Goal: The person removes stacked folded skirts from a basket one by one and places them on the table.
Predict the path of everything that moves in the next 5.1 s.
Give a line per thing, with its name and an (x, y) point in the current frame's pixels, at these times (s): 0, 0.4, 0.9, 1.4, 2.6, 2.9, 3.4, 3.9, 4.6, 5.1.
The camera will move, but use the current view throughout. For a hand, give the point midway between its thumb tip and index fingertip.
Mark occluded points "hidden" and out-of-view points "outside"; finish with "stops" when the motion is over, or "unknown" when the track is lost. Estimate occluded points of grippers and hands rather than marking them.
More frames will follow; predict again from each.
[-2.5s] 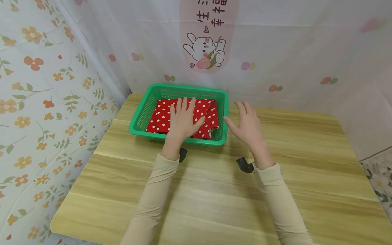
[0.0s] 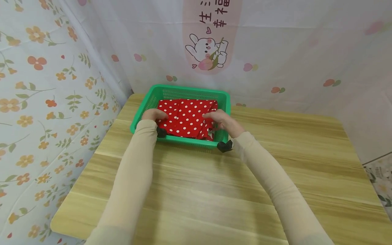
red polka-dot folded skirt: (186, 118) (186, 118) (186, 118) (186, 118) (184, 117) (184, 117) (186, 113) (188, 111) (197, 107) (207, 106)
left hand: (166, 119) (166, 117) (164, 118) (165, 117) (162, 113) (161, 110) (160, 107) (161, 105) (170, 102) (180, 100)
right hand: (208, 116) (208, 115) (207, 117) (206, 118) (206, 115) (207, 113) (212, 109) (215, 107) (226, 103) (237, 101)

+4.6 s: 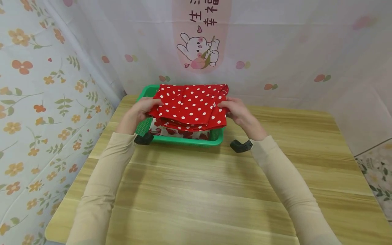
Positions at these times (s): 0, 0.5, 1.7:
red polka-dot folded skirt: (190, 107) (200, 105) (229, 109)
left hand: (164, 102) (173, 100) (201, 105)
right hand: (220, 102) (230, 100) (261, 103)

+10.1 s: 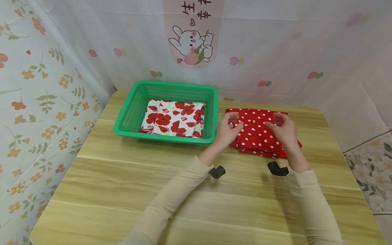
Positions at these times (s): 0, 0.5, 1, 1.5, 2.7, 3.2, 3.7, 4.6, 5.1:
left hand: (243, 119) (230, 116) (214, 113) (198, 112) (157, 91) (151, 99) (154, 109) (150, 112) (149, 109)
right hand: (274, 117) (262, 114) (250, 114) (233, 113) (198, 101) (195, 98) (196, 105) (193, 112) (196, 109)

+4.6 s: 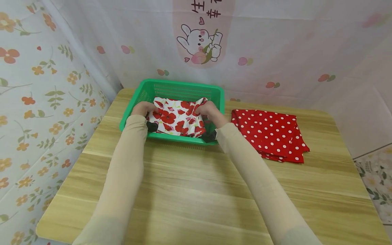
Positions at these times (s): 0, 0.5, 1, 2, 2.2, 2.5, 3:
white folded skirt with red flowers: (178, 117) (178, 116) (178, 113) (176, 109) (176, 109) (176, 106) (177, 102)
left hand: (155, 111) (155, 108) (157, 108) (151, 100) (151, 100) (151, 97) (149, 90)
right hand: (199, 112) (202, 109) (202, 104) (205, 100) (206, 99) (208, 95) (210, 89)

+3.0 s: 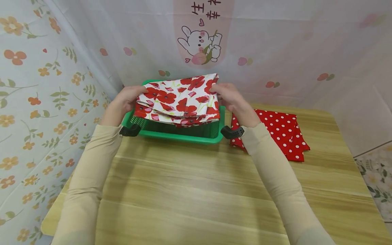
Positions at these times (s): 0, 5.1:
white folded skirt with red flowers: (178, 101) (141, 172)
right hand: (210, 89) (173, 166)

